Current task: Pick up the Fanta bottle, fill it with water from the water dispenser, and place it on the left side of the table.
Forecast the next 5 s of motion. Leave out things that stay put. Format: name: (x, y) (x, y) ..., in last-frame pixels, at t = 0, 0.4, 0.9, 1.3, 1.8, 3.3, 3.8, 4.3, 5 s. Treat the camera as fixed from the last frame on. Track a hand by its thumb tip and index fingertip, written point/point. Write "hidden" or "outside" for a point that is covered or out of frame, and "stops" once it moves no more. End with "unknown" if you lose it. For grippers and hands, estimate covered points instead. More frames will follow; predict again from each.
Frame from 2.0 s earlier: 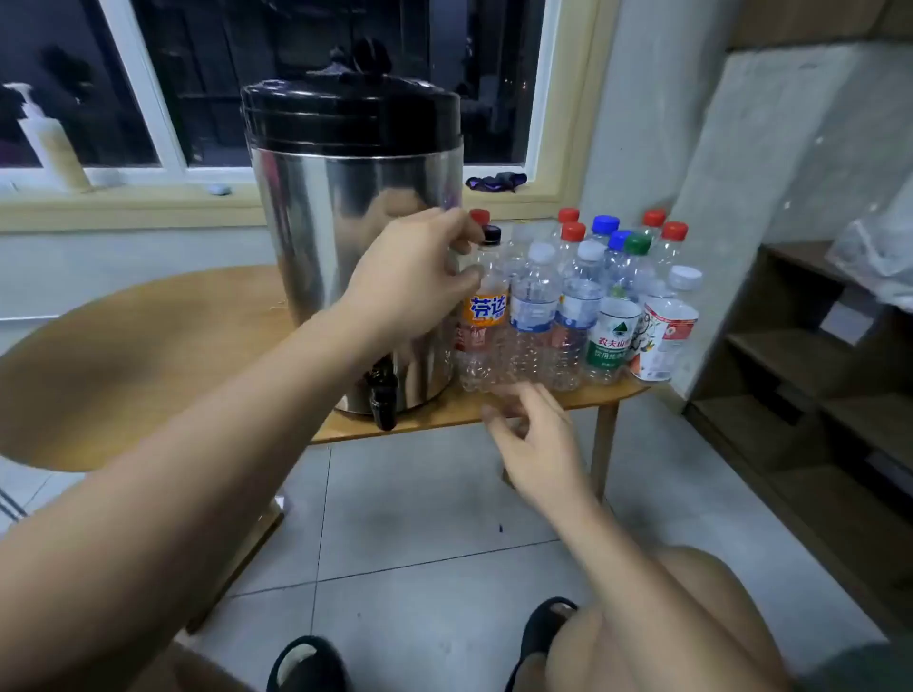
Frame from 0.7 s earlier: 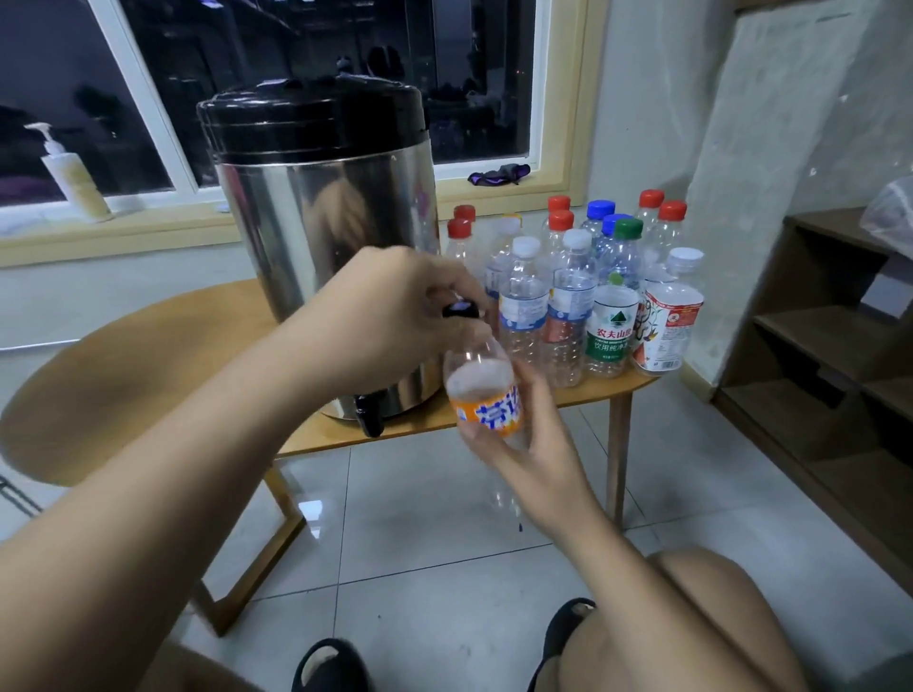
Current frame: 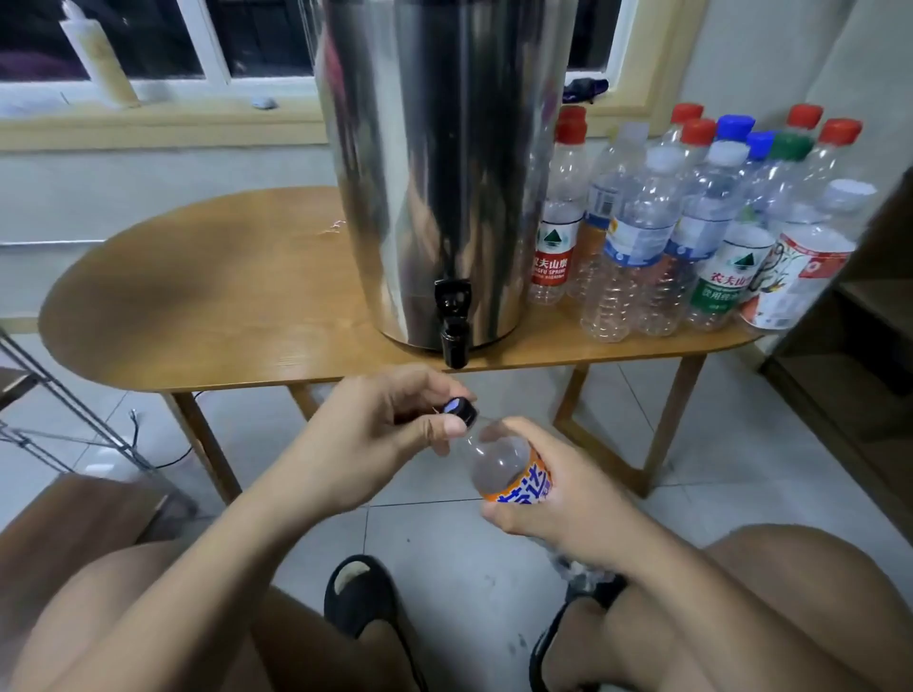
Fanta bottle with orange label: (516, 482) (475, 485) (472, 474) (469, 456) (476, 479) (473, 437) (471, 444) stops
black bottle cap: (458, 411) (439, 414) (416, 417) (411, 405) (377, 409) hidden hidden hidden hidden
black dispenser tap lever: (452, 297) (452, 297) (452, 297) (452, 297) (452, 297) (454, 298) (457, 327) stops
left hand: (456, 422)/(458, 407) (434, 424)/(406, 440) (428, 429)/(419, 423) (429, 413)/(415, 387) (423, 405)/(418, 408) (454, 303)/(457, 286) (449, 316)/(447, 318) (444, 325)/(458, 310) (442, 325)/(458, 312)
right hand: (484, 509)/(488, 439) (449, 512)/(460, 439) (442, 500)/(464, 436) (433, 482)/(459, 423) (438, 500)/(455, 431) (447, 437)/(474, 400) (445, 446)/(473, 410) stops

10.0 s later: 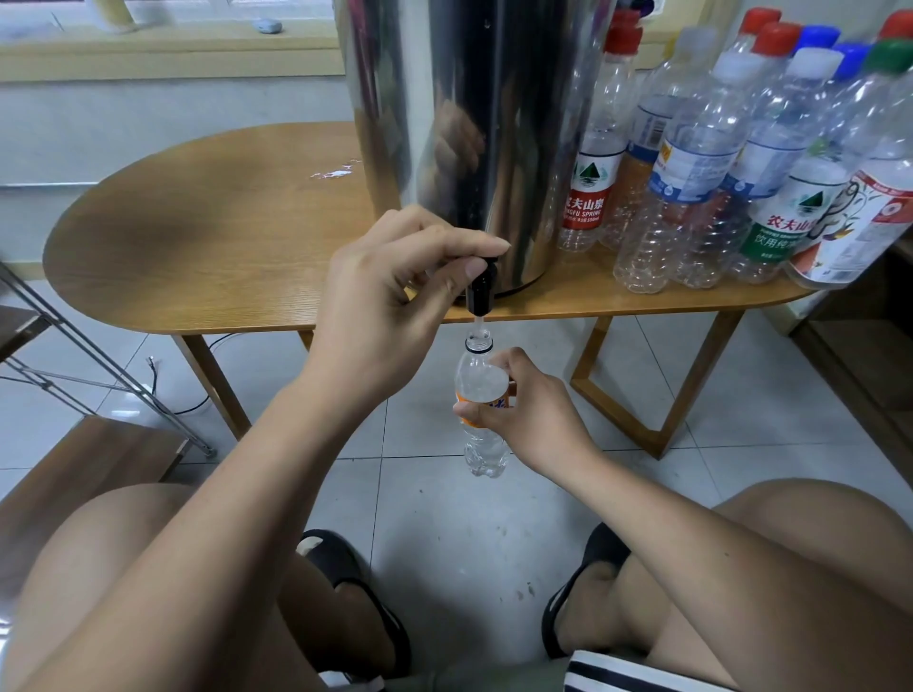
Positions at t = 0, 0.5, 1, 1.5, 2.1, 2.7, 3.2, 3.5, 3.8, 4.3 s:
black dispenser tap lever: (486, 264) (487, 262) (486, 259) (485, 232) (482, 231) (482, 231) (481, 231) (481, 245) (482, 254) (482, 235)
left hand: (470, 264)/(488, 249) (470, 263)/(488, 248) (469, 258)/(488, 243) (472, 221)/(492, 205) (389, 281)/(380, 269) (408, 237)/(410, 206) (471, 229)/(480, 210) (468, 237)/(477, 224) (467, 248)/(477, 233) (468, 237)/(480, 209)

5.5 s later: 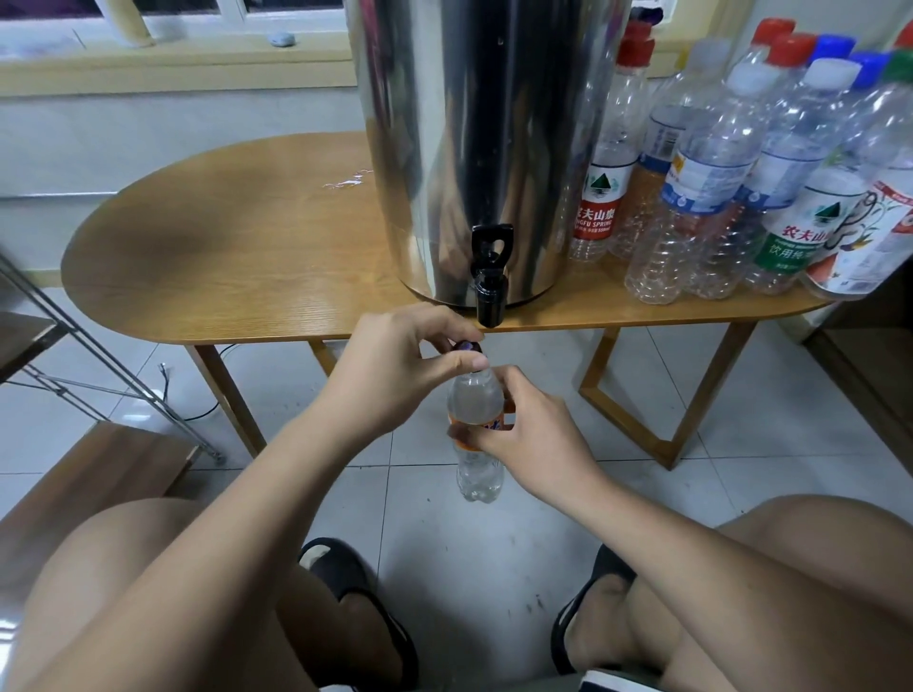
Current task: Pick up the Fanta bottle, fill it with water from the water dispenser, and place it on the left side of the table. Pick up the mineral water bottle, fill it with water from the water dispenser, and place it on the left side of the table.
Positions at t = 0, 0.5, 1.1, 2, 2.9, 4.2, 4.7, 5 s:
Fanta bottle with orange label: (476, 422) (481, 430) (480, 432) (489, 433) (490, 429) (342, 196) (339, 157) (333, 130)
black bottle cap: (466, 348) (469, 360) (463, 370) (467, 367) (468, 359) (305, 56) (309, 39) (308, 23)
left hand: (482, 360)/(474, 343) (475, 372)/(482, 355) (463, 385)/(486, 357) (474, 375)/(477, 363) (465, 369)/(476, 329) (384, 247)/(360, 211) (379, 201)/(346, 173) (368, 179)/(337, 150)
right hand: (447, 424)/(479, 380) (447, 435)/(480, 379) (445, 439)/(479, 385) (449, 443)/(483, 387) (453, 441)/(473, 376) (661, 276)/(699, 259) (639, 257)/(707, 230) (631, 249)/(701, 227)

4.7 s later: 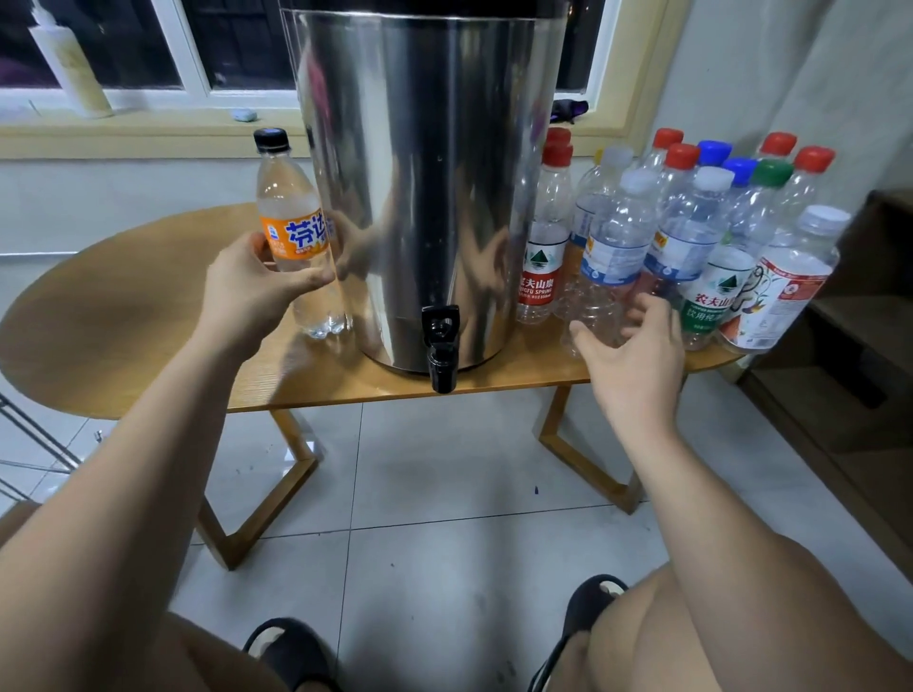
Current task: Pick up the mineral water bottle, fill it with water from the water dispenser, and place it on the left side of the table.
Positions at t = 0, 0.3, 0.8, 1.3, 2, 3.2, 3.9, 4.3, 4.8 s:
Fanta bottle with orange label: (298, 237) (293, 209) stops
black bottle cap: (271, 138) (270, 120) stops
mineral water bottle with blue label: (611, 264) (610, 263) (604, 268) (571, 289) (433, 473) (455, 479) (463, 468) stops
white bottle cap: (639, 181) (639, 182) (632, 183) (600, 199) (413, 393) (409, 449) (341, 377) (327, 384) hidden
left hand: (337, 275)/(305, 249) (327, 252)/(297, 226) (318, 256)/(283, 232) (322, 327)/(302, 297) (415, 416)/(411, 366) (430, 474)/(431, 418) (368, 390)/(339, 372) (357, 390)/(331, 372) (420, 334)/(413, 286)
right hand: (576, 323)/(632, 299) (569, 316)/(626, 296) (564, 313)/(617, 291) (534, 338)/(577, 320) (431, 529)/(445, 468) (425, 517)/(438, 432) (433, 477)/(460, 418) (432, 468)/(459, 412) (426, 469)/(457, 409)

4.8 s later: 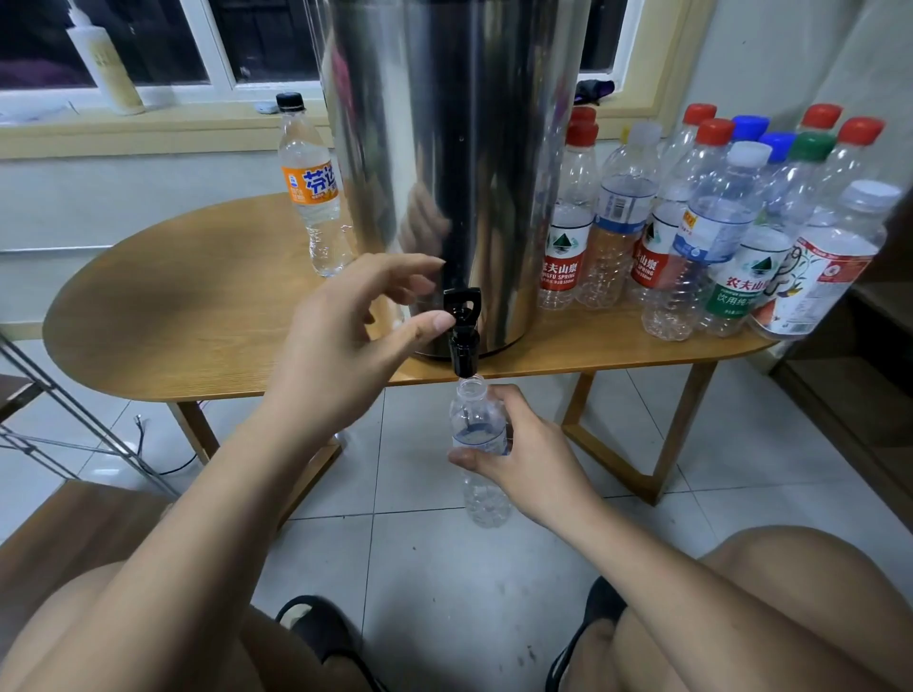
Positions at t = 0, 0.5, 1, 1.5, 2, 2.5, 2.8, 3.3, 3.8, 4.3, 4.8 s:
black dispenser tap lever: (462, 304) (462, 311) (460, 333) stops
left hand: (442, 317)/(435, 269) (453, 321)/(455, 306) (459, 333)/(459, 318) (451, 325)/(457, 321) stops

